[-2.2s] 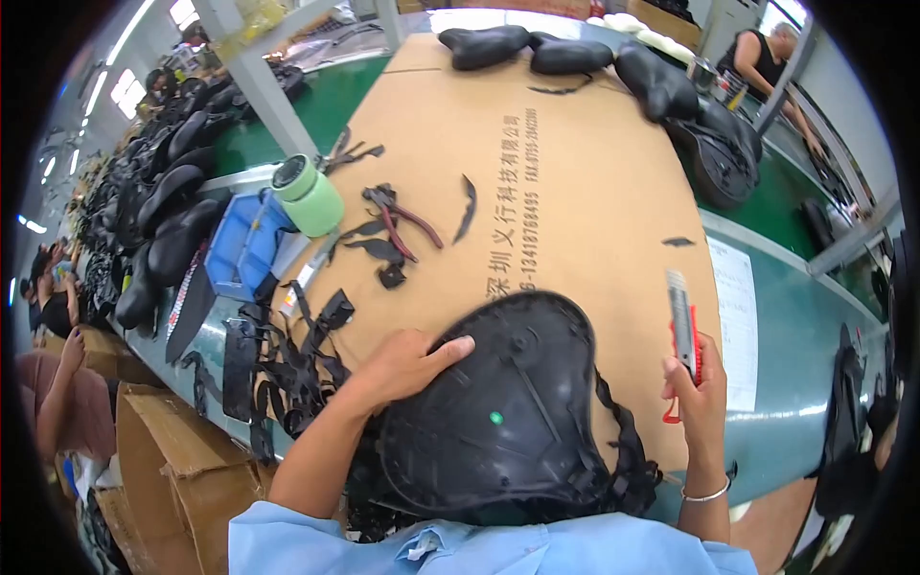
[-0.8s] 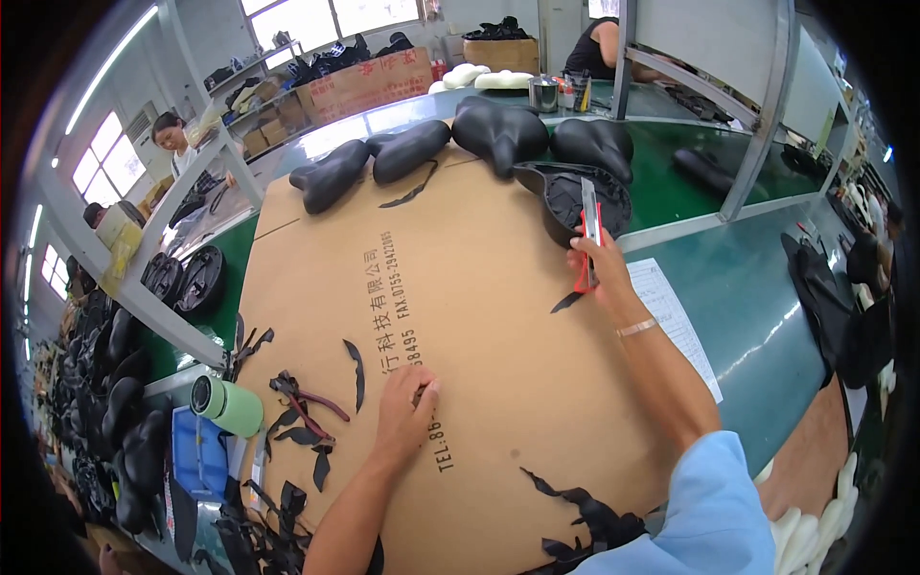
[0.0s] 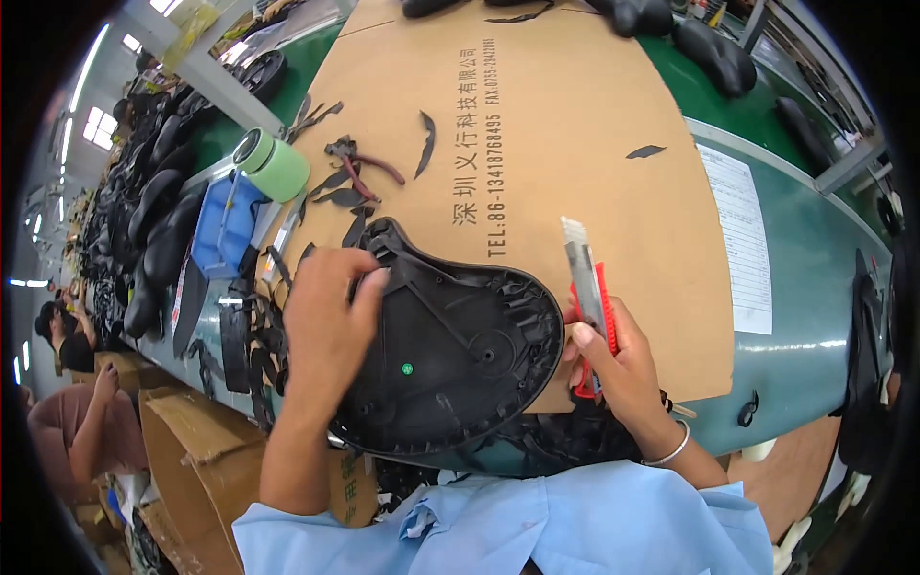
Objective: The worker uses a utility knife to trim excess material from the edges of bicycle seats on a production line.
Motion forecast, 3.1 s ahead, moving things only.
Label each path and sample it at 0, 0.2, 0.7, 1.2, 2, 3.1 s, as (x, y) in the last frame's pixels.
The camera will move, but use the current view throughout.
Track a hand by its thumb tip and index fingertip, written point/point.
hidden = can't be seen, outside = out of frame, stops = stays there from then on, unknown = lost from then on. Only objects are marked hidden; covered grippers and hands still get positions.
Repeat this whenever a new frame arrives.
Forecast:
red utility knife: (589, 305) (593, 313) (590, 320) (577, 327) (589, 372) (559, 293)
black bicycle seat: (436, 352) (423, 353) (422, 347) (417, 344) (404, 343) (410, 336)
black trim strip: hidden hidden hidden hidden (526, 338) (374, 226)
left hand: (380, 274)/(367, 273) (518, 315)/(484, 313) (523, 320)/(505, 341) (522, 331)/(501, 358) (489, 331)/(480, 366) (390, 186)/(371, 210)
right hand: (579, 328)/(572, 303) (583, 334)/(580, 309) (613, 350)/(597, 291) (621, 366)/(583, 300) (618, 427)/(578, 363) (593, 333)/(573, 265)

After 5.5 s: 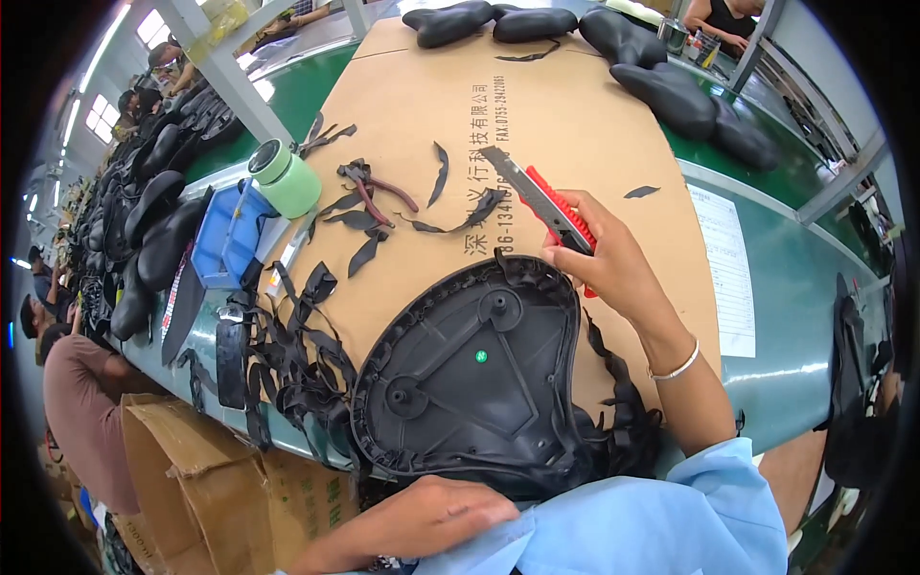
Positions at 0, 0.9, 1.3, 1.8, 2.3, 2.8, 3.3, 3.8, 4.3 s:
red utility knife: (549, 211) (583, 322) (613, 318) (671, 267) (741, 290) (709, 196) (703, 124) (666, 92) (597, 350)
black bicycle seat: (474, 371) (485, 400) (492, 392) (547, 370) (376, 92) (292, 69) stops
black bicycle seat: (668, 98) (668, 98) (668, 98) (668, 98) (668, 98) (668, 98) (673, 79) (661, 70) (503, 213)
black trim strip: hidden (503, 299) (482, 195) (458, 229) (442, 251) (393, 342) (360, 314) stops
left hand: (494, 507)/(507, 505) (502, 257)/(500, 274) (426, 176)/(426, 220) (506, 309)/(493, 317) (355, 94)/(375, 105) (561, 419)/(581, 374) (524, 270)/(518, 265) (527, 256)/(522, 253) (449, 198)/(481, 194)
right hand: (547, 254)/(546, 200) (623, 371)/(606, 313) (585, 363)/(618, 298) (637, 317)/(663, 266) (736, 290)/(738, 280) (694, 208)/(703, 207) (693, 116)/(698, 115) (654, 89)/(658, 84) (617, 359)/(604, 327)

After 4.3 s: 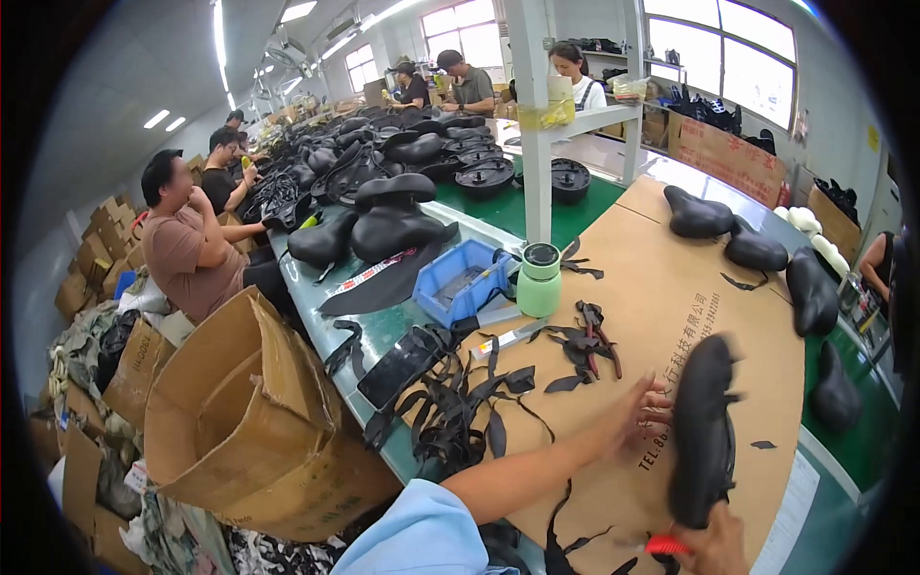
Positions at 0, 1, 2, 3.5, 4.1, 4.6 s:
red utility knife: (666, 545) (689, 523) (655, 567) (663, 493) (687, 527) (659, 505)
black bicycle seat: (703, 428) (586, 498) (596, 498) (589, 476) (559, 482) (560, 426)
black trim strip: hidden hidden (637, 520) (663, 429) (641, 321) (641, 321)
left hand: (650, 384)/(668, 393) (635, 514)/(627, 511) (636, 481)/(638, 493) (677, 413)/(665, 414) (596, 426)/(574, 420) (549, 426)/(535, 397)
right hand: (673, 559)/(681, 531) (666, 541)/(670, 526) outside/(664, 559) (650, 533)/(674, 486) (682, 542)/(694, 519) (651, 538)/(668, 487)

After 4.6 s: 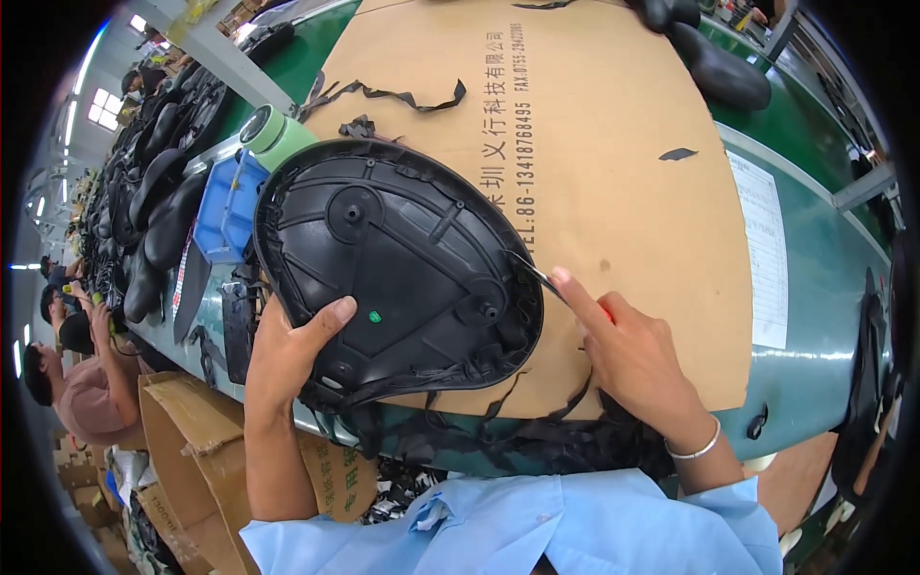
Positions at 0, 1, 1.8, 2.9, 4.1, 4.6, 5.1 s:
red utility knife: (572, 295) (539, 236) (633, 271) (622, 257) (757, 128) (741, 75) (617, 368)
black bicycle seat: (391, 273) (443, 326) (505, 362) (504, 340) (286, 29) stops
black bicycle seat: (724, 75) (724, 75) (724, 75) (724, 75) (724, 75) (698, 69) (567, 222)
black trim strip: hidden hidden (555, 233) (357, 196) (440, 170) stops
left hand: (347, 300)/(331, 271) (401, 422)/(388, 390) (564, 242)/(541, 271) (300, 158)/(307, 195) (521, 143)/(516, 139) (525, 146)/(520, 144) (479, 108)/(505, 105)
right hand: (594, 336)/(565, 270) (552, 286)/(553, 201) (670, 304)/(647, 241) (606, 285)/(627, 233) (737, 132)/(746, 129) (728, 76)/(736, 71) (636, 347)/(617, 324)

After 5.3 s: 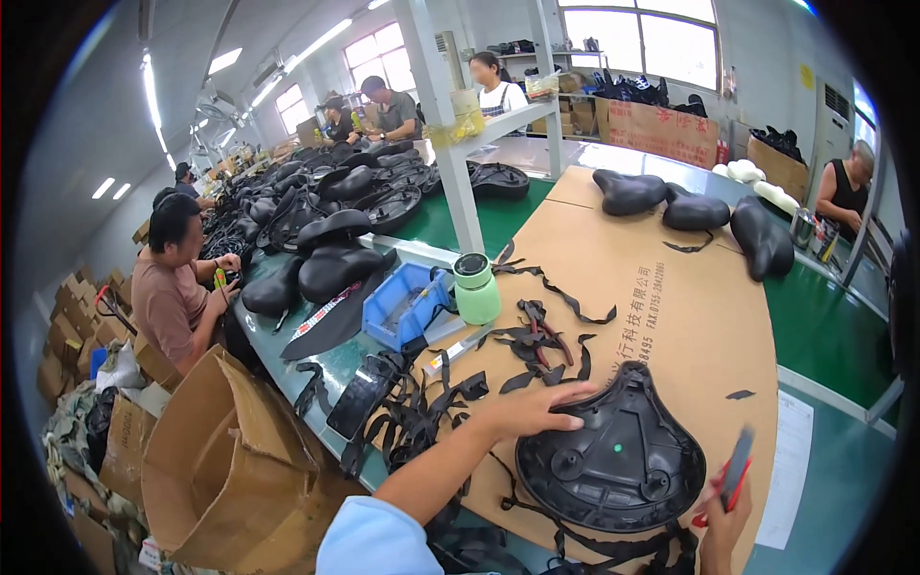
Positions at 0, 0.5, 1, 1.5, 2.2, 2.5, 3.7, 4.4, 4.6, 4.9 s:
red utility knife: (732, 477) (671, 473) (669, 513) (660, 521) (646, 552) (648, 486) (641, 486) (656, 491) (650, 490) (654, 517)
black bicycle seat: (612, 457) (564, 492) (560, 489) (563, 480) (572, 475) (554, 458) (567, 471) (566, 504) stops
black trim strip: hidden hidden hidden hidden (604, 494) (611, 476) (557, 334) (626, 371) stops
left hand: (577, 421)/(590, 389) (537, 453)/(538, 435) (635, 490)/(607, 498) (627, 495)/(606, 511) (594, 469)/(577, 493) (626, 467)/(617, 464) (530, 288)/(530, 300) (537, 440)/(511, 444) stops
right hand: (701, 492)/(712, 468) (665, 487)/(661, 476) (663, 529)/(664, 511) (659, 553)/(660, 504) outside/(656, 537) (658, 524)/(667, 475) (640, 529)/(660, 481) (662, 535)/(676, 477) (658, 531)/(658, 472) (654, 554)/(657, 496)

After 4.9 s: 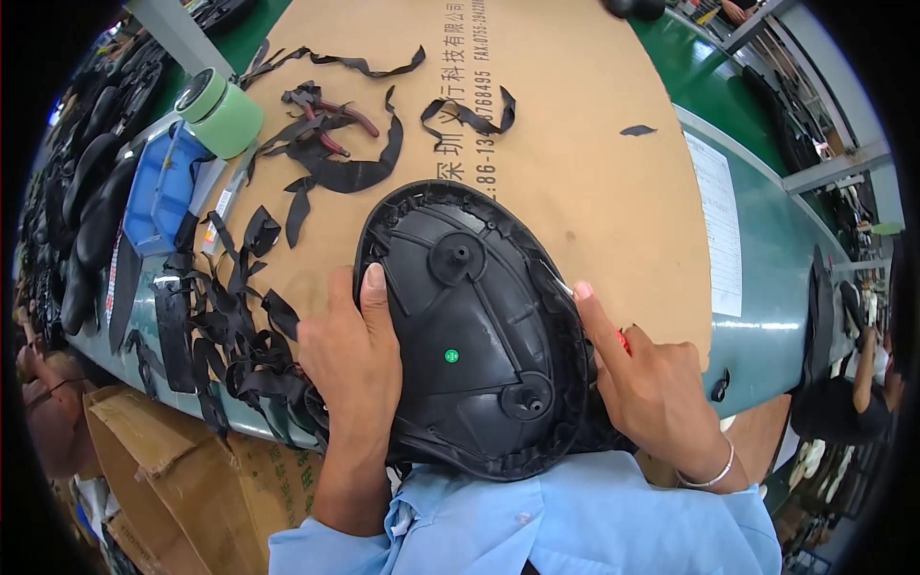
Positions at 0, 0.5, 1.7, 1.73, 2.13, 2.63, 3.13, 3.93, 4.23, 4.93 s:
red utility knife: (597, 319) (597, 354) (545, 239) (554, 231) (673, 148) (598, 157) (648, 237) (678, 276) (641, 273) (717, 259)
black bicycle seat: (467, 333) (440, 342) (413, 360) (423, 354) (528, 341) (507, 325) (512, 326) (517, 340) (519, 342) (578, 296)
left hand: (374, 268)/(354, 283) (378, 327)/(371, 283) (410, 430)/(370, 396) (420, 429)/(391, 395) (572, 279)/(552, 272) (556, 198)/(541, 209) (566, 220)/(553, 227) (482, 157)/(478, 157) (507, 231)/(507, 211) (192, 242)/(187, 231)
right hand: (614, 367)/(591, 290) (617, 383)/(608, 311) (531, 313)/(536, 231) (530, 301)/(527, 218) (657, 198)/(679, 151) (591, 202)/(598, 165) (666, 266)/(654, 210) (638, 334)/(694, 253) (589, 341)/(662, 251) (667, 300)/(726, 245)

